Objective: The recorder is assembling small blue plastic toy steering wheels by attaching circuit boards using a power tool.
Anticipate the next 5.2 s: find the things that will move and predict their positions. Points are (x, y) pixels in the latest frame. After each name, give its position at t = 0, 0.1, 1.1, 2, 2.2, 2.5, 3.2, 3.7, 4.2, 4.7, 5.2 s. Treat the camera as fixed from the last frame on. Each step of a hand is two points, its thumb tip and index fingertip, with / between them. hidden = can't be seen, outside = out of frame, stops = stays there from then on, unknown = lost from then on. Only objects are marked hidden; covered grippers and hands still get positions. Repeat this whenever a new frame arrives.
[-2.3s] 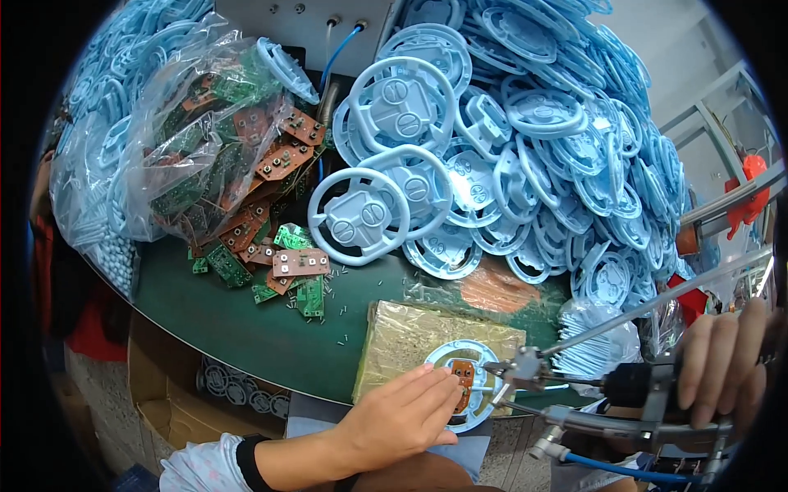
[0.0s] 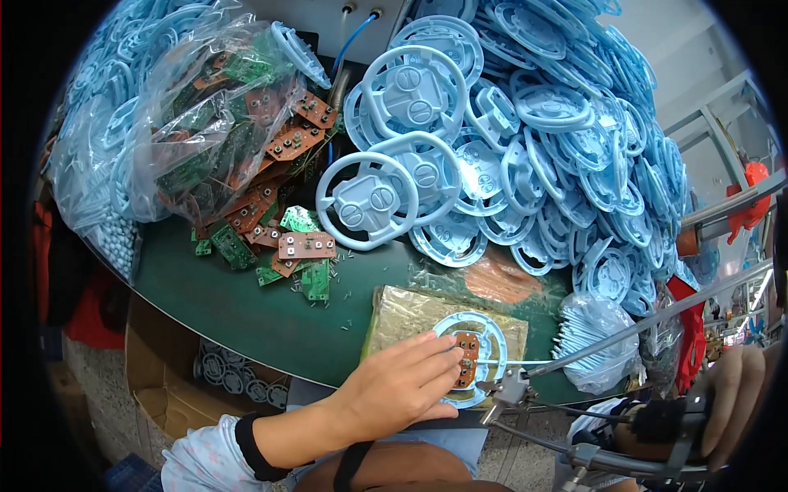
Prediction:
black power screwdriver: hidden (637, 430) (637, 452) (701, 417) (745, 379) (770, 242) (762, 179) stops
blue steering wheel base with circuit board and antenna: (468, 359) (468, 359) (469, 362) (469, 363) (477, 371) (477, 371) (477, 371) (476, 360) (468, 367) (491, 400) (502, 403)
blue steering wheel front cover: (367, 200) (367, 200) (367, 200) (367, 200) (367, 200) (371, 202) (400, 320) (546, 368) (500, 375) (514, 408) (521, 411)

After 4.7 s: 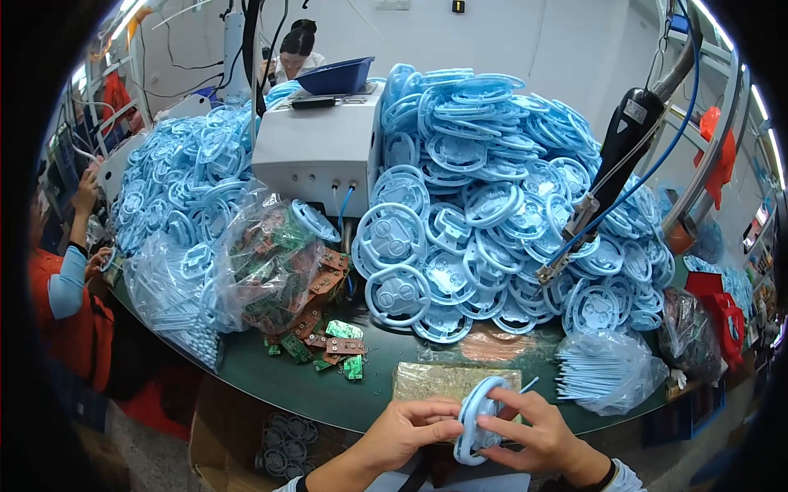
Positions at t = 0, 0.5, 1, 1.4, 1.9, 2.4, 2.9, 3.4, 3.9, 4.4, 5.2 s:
black power screwdriver: (616, 166) (616, 166) (616, 166) (616, 166) (616, 166) (616, 166) (645, 244) (532, 384) (520, 385) (485, 422) (584, 424)
blue steering wheel base with circuit board and antenna: (473, 421) (481, 422) (415, 416) (427, 396) (459, 409) (464, 400) stops
blue steering wheel front cover: (485, 421) (490, 422) (415, 420) (427, 404) (457, 417) hidden hidden hidden hidden hidden hidden
left hand: (452, 427)/(465, 412) (452, 433)/(462, 414) (404, 434)/(394, 406) (423, 432)/(408, 395) (440, 427)/(440, 392) (455, 438)/(476, 381) (448, 442)/(467, 381) (451, 440)/(466, 378) (447, 434)/(471, 377) stops
right hand: (483, 450)/(477, 421) (494, 444)/(486, 428) (480, 440)/(478, 418) (436, 443)/(430, 423) (468, 422)/(468, 401) (540, 381)/(547, 360) (626, 243)/(610, 188) (611, 361)/(605, 329) (602, 371)/(616, 308) (546, 448)/(612, 285) (703, 446)/(741, 371)

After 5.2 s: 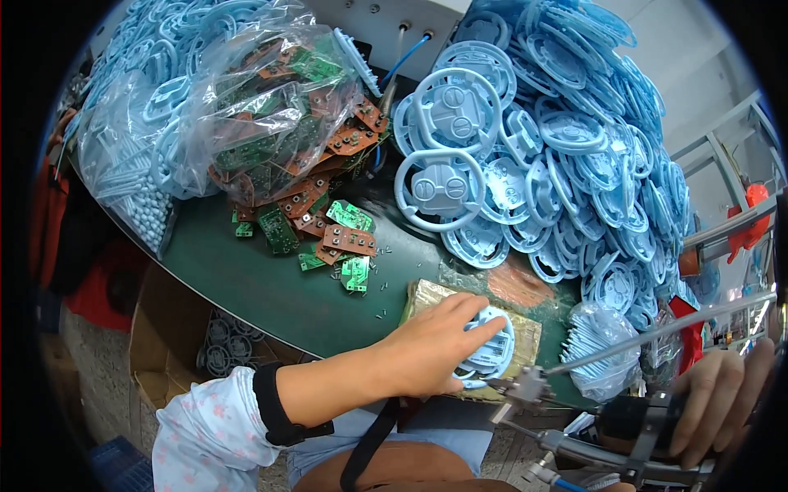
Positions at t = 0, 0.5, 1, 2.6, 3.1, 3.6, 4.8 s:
black power screwdriver: (638, 421) (595, 381) (663, 358) (611, 285) (591, 294) (561, 306) (733, 254)
blue steering wheel base with circuit board and antenna: (479, 348) (477, 346) (458, 348) (470, 348) (468, 348) (458, 347) hidden
left hand: (448, 379)/(494, 320) (453, 382)/(500, 319) (450, 385)/(501, 362) (449, 386)/(473, 319) (443, 369)/(459, 291) (444, 369)/(463, 291) (348, 248)/(345, 235)

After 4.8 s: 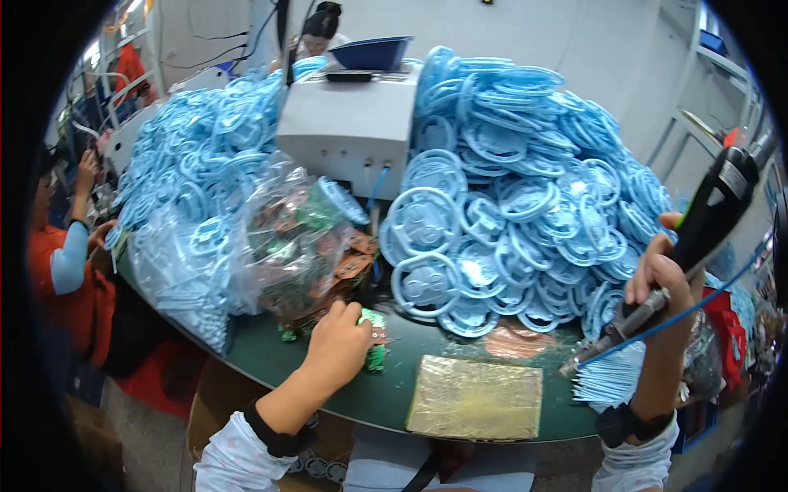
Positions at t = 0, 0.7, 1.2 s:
black power screwdriver: (687, 252) (660, 197) (644, 180)
brown circuit board: (373, 335) (456, 421) (460, 421)
left hand: (374, 339)/(371, 330) (455, 424)/(466, 416) (442, 421)/(459, 414)
right hand: (663, 258)/(661, 215) (634, 203)/(633, 174) (669, 207)/(667, 184)

